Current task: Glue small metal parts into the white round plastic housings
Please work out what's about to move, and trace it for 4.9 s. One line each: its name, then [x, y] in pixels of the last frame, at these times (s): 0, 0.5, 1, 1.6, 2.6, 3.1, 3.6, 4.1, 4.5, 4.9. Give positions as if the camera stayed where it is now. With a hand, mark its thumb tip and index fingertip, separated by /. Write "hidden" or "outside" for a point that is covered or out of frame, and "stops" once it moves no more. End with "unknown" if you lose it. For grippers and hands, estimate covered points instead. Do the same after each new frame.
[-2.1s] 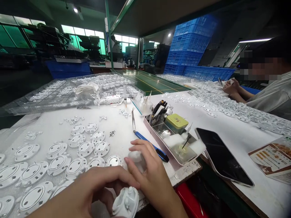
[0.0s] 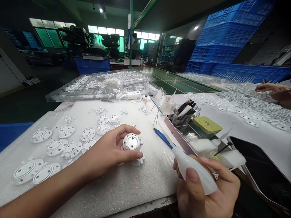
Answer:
white round plastic housing: [132, 143] [137, 141] [138, 145] [137, 146] [137, 146] [137, 145] [137, 144] [136, 141] [130, 129] [128, 128]
translucent glue bottle: [195, 172] [202, 175] [198, 177] [194, 180] [194, 180] [206, 182] [159, 151] stops
left hand: [146, 152]/[140, 132] [146, 153]/[140, 131] [150, 155]/[143, 136] [147, 157]/[141, 137] [145, 156]/[141, 137] [146, 157]/[142, 137] [145, 155]/[141, 135] [143, 151]/[140, 131] [139, 139]/[138, 121] [137, 137]/[133, 120]
right hand: [186, 165]/[201, 161] [197, 168]/[210, 166] unknown

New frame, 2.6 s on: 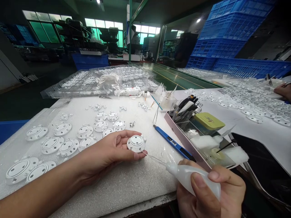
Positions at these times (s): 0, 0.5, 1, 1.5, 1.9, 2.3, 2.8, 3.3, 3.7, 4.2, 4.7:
white round plastic housing: [136, 144] [136, 143] [136, 142] [134, 138] [128, 127] [127, 125] [128, 127] [130, 129] [127, 125] [116, 115] [106, 102]
translucent glue bottle: [196, 180] [209, 181] [159, 148] [158, 146] [158, 146] [157, 148] [157, 148] [156, 149] [157, 148] [157, 149] [147, 123]
left hand: [145, 155]/[141, 134] [146, 156]/[141, 135] [144, 153]/[141, 132] [143, 149]/[140, 128] [138, 137]/[137, 117] [135, 134]/[131, 116] [137, 138]/[136, 121] [139, 141]/[137, 123] [136, 134]/[133, 116] [122, 124]/[110, 109] [110, 108]/[109, 105]
right hand: [193, 167]/[212, 176] [208, 168]/[216, 172] [155, 148]/[166, 135] [154, 148]/[157, 140] [153, 148]/[156, 137] [154, 149]/[168, 133] [159, 149]/[174, 135] [158, 150]/[172, 135] [166, 153]/[181, 138] [236, 170]/[255, 169] [143, 121]/[146, 122]

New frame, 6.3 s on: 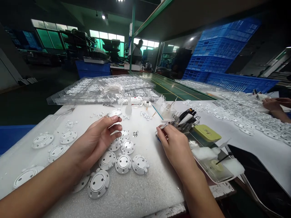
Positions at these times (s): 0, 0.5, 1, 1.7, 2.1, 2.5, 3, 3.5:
white round plastic housing: [114, 114] [118, 118] [118, 120] [118, 120] [123, 124] [129, 132] stops
metal tweezers: [162, 128] [150, 150] [147, 154] [145, 152] [177, 144] [171, 138] stops
tiny metal part: hidden hidden hidden hidden [143, 129] [140, 133] [135, 136] [136, 135]
left hand: [118, 117]/[118, 117] [122, 121]/[121, 122] [124, 123]/[122, 124] [123, 122]/[122, 123] [129, 129]/[124, 123] [136, 138]/[137, 126] [137, 139]/[136, 129] [138, 139]/[136, 128]
right hand: [158, 127]/[159, 132] [150, 152]/[145, 144] [145, 155]/[142, 153] [146, 153]/[140, 149] [169, 142]/[168, 142] [170, 134]/[167, 143] [166, 138]/[164, 145] [168, 136]/[165, 143]

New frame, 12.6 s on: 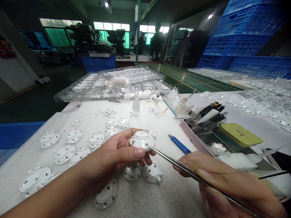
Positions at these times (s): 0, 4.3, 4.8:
white round plastic housing: [142, 140] [144, 142] [147, 148]
left hand: [150, 150]/[152, 145] [151, 156]/[154, 145] [159, 164]/[156, 141]

